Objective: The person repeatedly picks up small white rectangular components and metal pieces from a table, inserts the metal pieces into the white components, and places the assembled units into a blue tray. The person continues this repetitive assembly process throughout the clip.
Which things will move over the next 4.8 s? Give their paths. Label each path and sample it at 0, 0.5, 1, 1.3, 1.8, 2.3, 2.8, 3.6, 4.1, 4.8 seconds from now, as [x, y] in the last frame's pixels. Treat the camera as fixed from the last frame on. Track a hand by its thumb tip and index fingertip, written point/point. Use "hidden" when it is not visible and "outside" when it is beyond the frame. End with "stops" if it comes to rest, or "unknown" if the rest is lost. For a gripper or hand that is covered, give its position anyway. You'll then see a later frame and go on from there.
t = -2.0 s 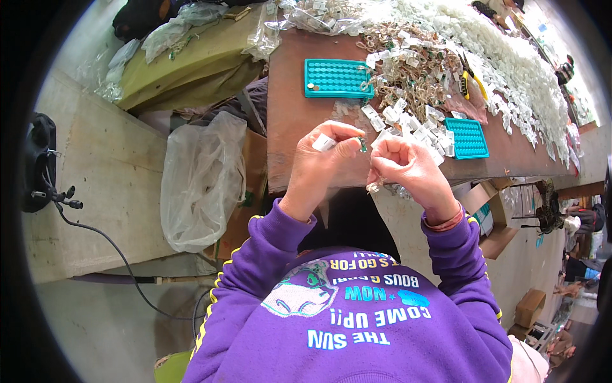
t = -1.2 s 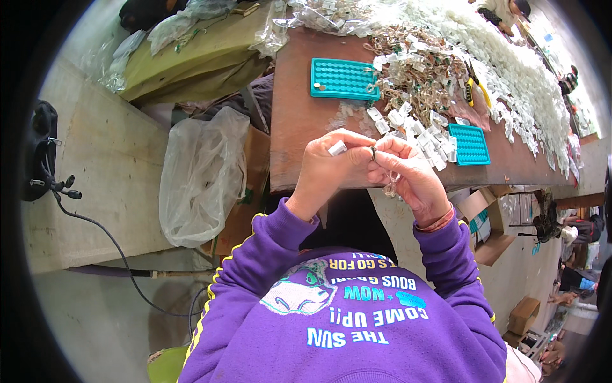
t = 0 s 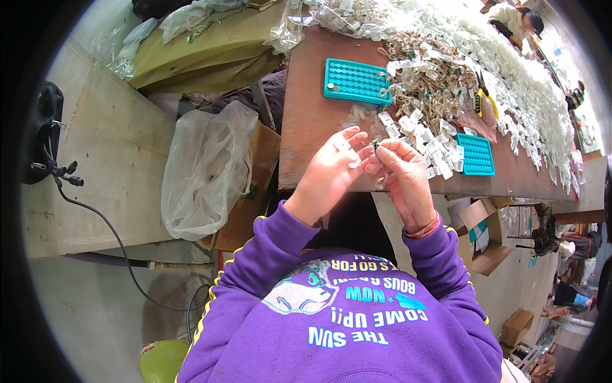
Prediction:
white hinged plastic battery case: [346, 151] [356, 142] [366, 153] [376, 153] [363, 144] [363, 141] [364, 146] [360, 145] [353, 146] [321, 120]
small green circuit board with coiled copper wire: [378, 163] [369, 165] [370, 188] [386, 193] [385, 166] [382, 171] [388, 166] [384, 162] [376, 160] [348, 137]
left hand: [355, 148]/[358, 130] [356, 154]/[350, 138] [362, 172]/[358, 158] [371, 171]/[365, 159] [367, 155]/[356, 146] [362, 142]/[355, 144] [364, 145]/[359, 149] [362, 143]/[352, 147] [351, 143]/[349, 147] [319, 119]/[316, 119]
right hand: [381, 149]/[377, 146] [371, 153]/[368, 157] [373, 172]/[375, 169] [377, 162]/[377, 165] [377, 168]/[376, 167] [374, 169]/[376, 169] [376, 163]/[379, 161] [372, 158]/[373, 157] [360, 157]/[361, 156] [370, 140]/[367, 137]

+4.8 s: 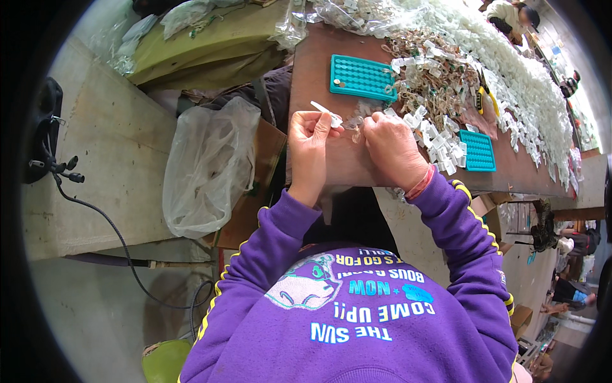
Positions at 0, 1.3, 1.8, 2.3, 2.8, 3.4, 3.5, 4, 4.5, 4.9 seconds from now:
white hinged plastic battery case: [328, 115] [333, 118] [335, 122] [336, 119] [337, 118] [342, 121] [344, 121] [338, 118] [346, 119] [336, 106]
small green circuit board with coiled copper wire: [354, 132] [348, 148] [355, 142] [359, 140] [358, 142] [360, 143] [361, 143] [355, 141] [354, 136] [350, 128]
left hand: [326, 114]/[323, 115] [336, 121]/[328, 121] [340, 126]/[330, 126] [334, 120]/[330, 120] [337, 123]/[331, 120] [344, 127]/[336, 124] [344, 128]/[336, 125] [337, 123]/[334, 121] [335, 122]/[344, 120] [328, 109]/[333, 107]
right hand: [375, 135]/[372, 132] [343, 135]/[343, 138] [378, 113]/[373, 117] [365, 125]/[367, 116] [350, 144]/[351, 147] [356, 141]/[357, 137] [359, 140]/[360, 136] [349, 138]/[353, 139] [354, 139]/[352, 140] [362, 122]/[362, 113]

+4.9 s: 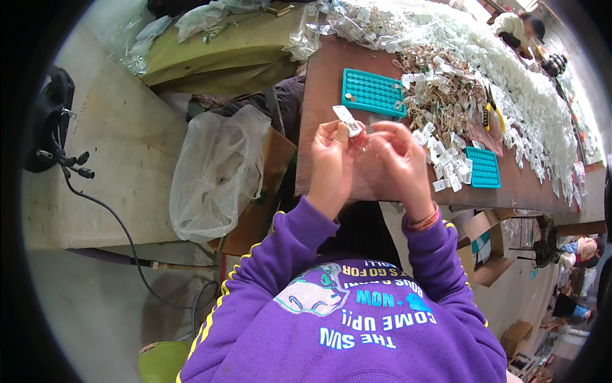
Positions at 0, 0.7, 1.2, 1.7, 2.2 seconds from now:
silver button cell battery: [348, 96] [348, 96] [354, 92] [355, 124] [355, 125]
right hand: [372, 137]/[372, 128] [360, 89]/[359, 86] [359, 93]/[358, 90] [364, 127]/[364, 125] [365, 128]/[361, 122]

